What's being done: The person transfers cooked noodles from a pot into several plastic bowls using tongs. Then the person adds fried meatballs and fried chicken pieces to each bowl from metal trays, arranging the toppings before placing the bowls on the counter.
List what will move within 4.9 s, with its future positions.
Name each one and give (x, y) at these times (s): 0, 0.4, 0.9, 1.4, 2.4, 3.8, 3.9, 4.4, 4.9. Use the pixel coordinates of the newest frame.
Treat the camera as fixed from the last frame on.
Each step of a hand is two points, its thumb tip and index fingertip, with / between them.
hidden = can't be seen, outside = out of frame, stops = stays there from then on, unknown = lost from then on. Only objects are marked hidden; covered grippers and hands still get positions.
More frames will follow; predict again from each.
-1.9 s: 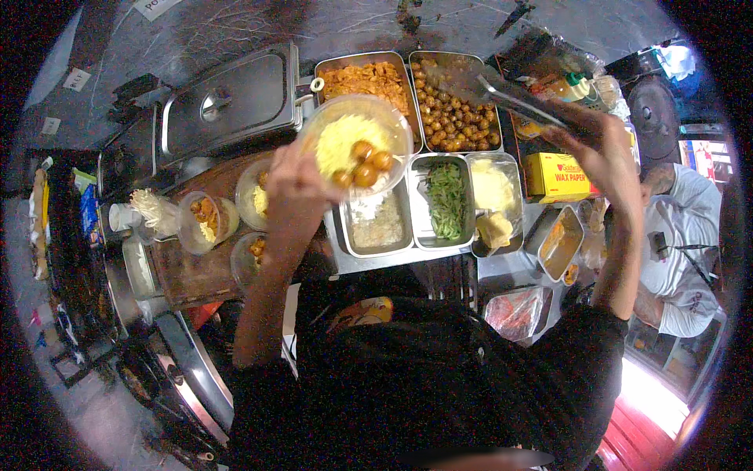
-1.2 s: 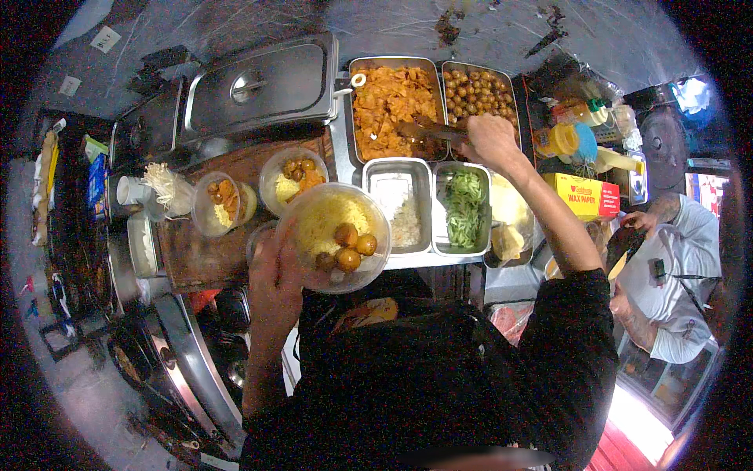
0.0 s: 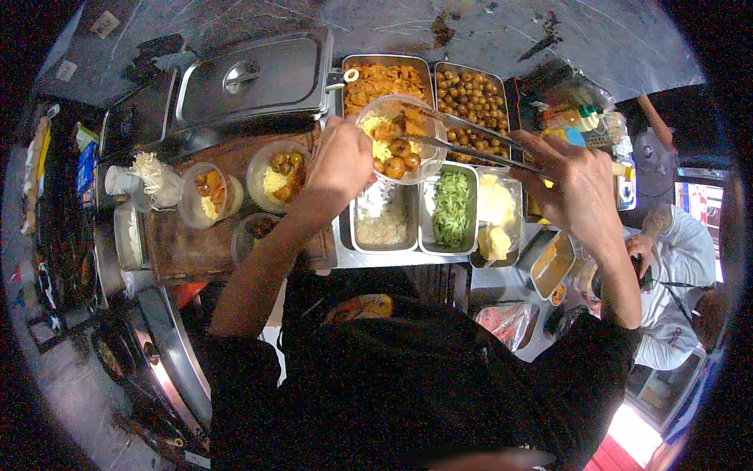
clear plastic bowl of noodles and toppings: (400, 140) (402, 137) (375, 159) (371, 163) (391, 139) (371, 146) (378, 146) (390, 154) (252, 128)
all-metal tongs: (473, 139) (475, 147) (476, 92) (448, 82) (468, 145) (511, 92) (498, 115) (478, 162) (518, 87)
left hand: (361, 130)/(361, 129) (362, 132)/(365, 121) (335, 152)/(339, 138) (328, 159)/(332, 150) (354, 136)/(357, 136) (336, 145)/(342, 145) (338, 146)/(343, 147) (352, 157)/(359, 146) (184, 166)/(207, 141)
right hand: (534, 174)/(528, 140) (534, 183)/(531, 154) (507, 115)/(516, 103) (472, 91)/(485, 83) (522, 179)/(521, 153) (569, 130)/(569, 110) (559, 153)/(559, 128) (535, 192)/(533, 158) (572, 166)/(528, 140)

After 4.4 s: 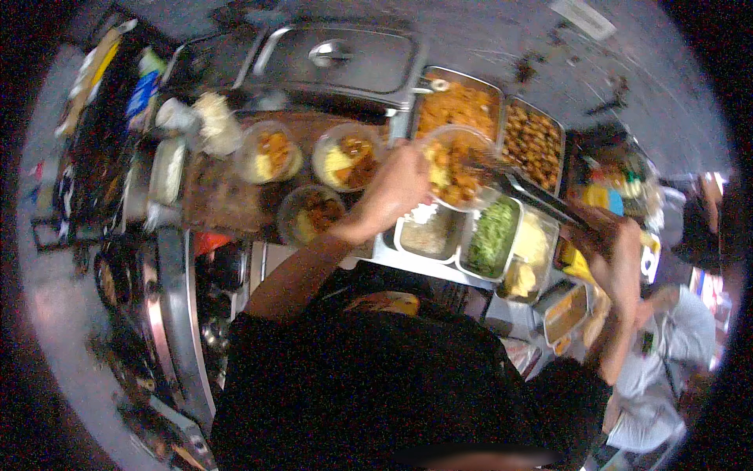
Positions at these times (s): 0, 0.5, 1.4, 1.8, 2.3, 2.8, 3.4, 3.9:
clear plastic bowl of noodles and toppings: (456, 167) (353, 99) (246, 201) stops
all-metal tongs: (535, 195) (587, 141) (361, 36) (324, 37) (280, 13) (166, 71) (115, 173) (175, 196)
steel pan lid: (333, 57) (333, 57) (333, 57) (348, 58) (304, 39) (217, 70) (234, 60) (234, 60)
left hand: (426, 159)/(432, 151) (282, 107)/(305, 95) (218, 201)/(229, 191) (211, 208)/(217, 196) (217, 204)/(222, 192) (207, 211)/(212, 198) (171, 231)/(172, 218) (201, 209)/(193, 199)
right hand: (577, 235)/(582, 205) (616, 218)/(583, 187) (386, 68)/(393, 41) (356, 60)/(359, 40) (307, 37)/(310, 17) (176, 82)/(195, 49) (141, 183)/(159, 163) (235, 223)/(244, 209)

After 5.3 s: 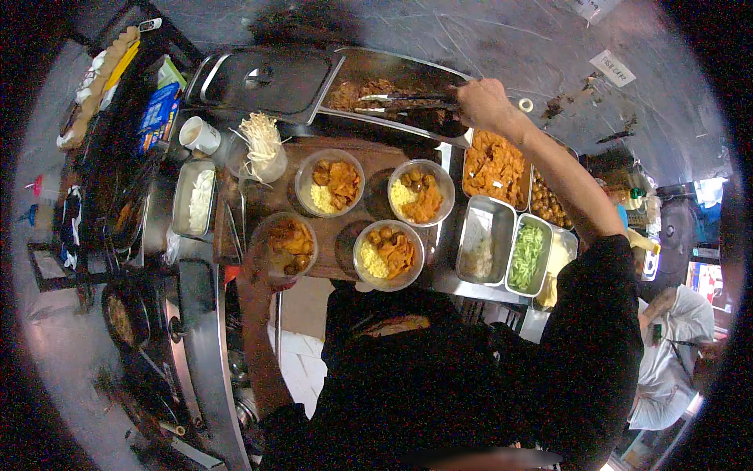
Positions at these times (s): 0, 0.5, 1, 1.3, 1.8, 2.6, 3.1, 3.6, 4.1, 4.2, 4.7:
clear plastic bowl of noodles and toppings: (284, 245) (293, 178) (364, 122) (385, 113) (397, 110) (403, 109) (415, 114) (395, 112) (347, 105) (345, 107) (361, 101)
long black-handled tongs: (418, 101) (460, 81) (516, 43) (536, 36) (491, 97) (541, 69) (517, 80) (555, 65) (474, 108) (485, 102) (542, 35)
left hand: (267, 262)/(259, 242) (252, 186)/(255, 166) (333, 108)/(335, 111) (355, 100)/(358, 102) (363, 101)/(371, 95) (371, 101)/(376, 97) (382, 103)/(385, 99) (352, 116)/(358, 99) (309, 105)/(309, 99) (307, 108)/(308, 102) (325, 106)/(331, 93)
right hand: (459, 114)/(464, 102) (509, 94)/(504, 81) (590, 77)/(574, 52) (622, 93)/(608, 58) (580, 129)/(559, 92) (629, 100)/(610, 66) (620, 110)/(597, 66) (640, 98)/(621, 60) (511, 103)/(515, 89) (523, 94)/(520, 81) (624, 70)/(609, 43)

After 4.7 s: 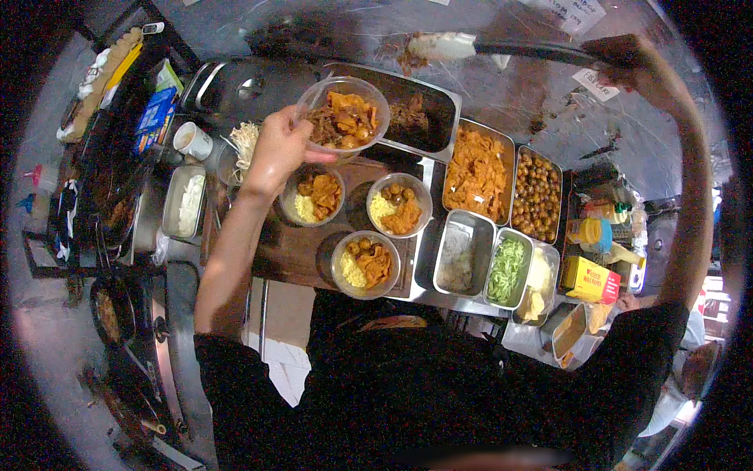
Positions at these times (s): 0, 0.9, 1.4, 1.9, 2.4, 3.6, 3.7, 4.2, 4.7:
clear plastic bowl of noodles and toppings: (342, 117) (374, 126) (385, 155) (543, 329) (546, 436) (476, 463) stops
long black-handled tongs: (518, 51) (487, 84) (526, 174) (598, 421) outside outside outside outside (543, 422)
black bowl of yellow soup: hidden hidden (496, 425) (496, 425) (496, 425) (501, 430) (504, 429) (511, 429) (506, 442)
left hand: (308, 120)/(315, 108) (332, 125)/(345, 104) (340, 126)/(356, 115) (536, 302)/(550, 282) (545, 422)/(552, 419) (477, 421)/(469, 422) (479, 420)/(472, 421) (493, 423)/(483, 418) (370, 321)/(356, 298)
right hand: (603, 82)/(589, 57) (601, 113)/(577, 67) (600, 252)/(598, 213) outside/(565, 460) outside outside outside outside (508, 458)/(522, 446)

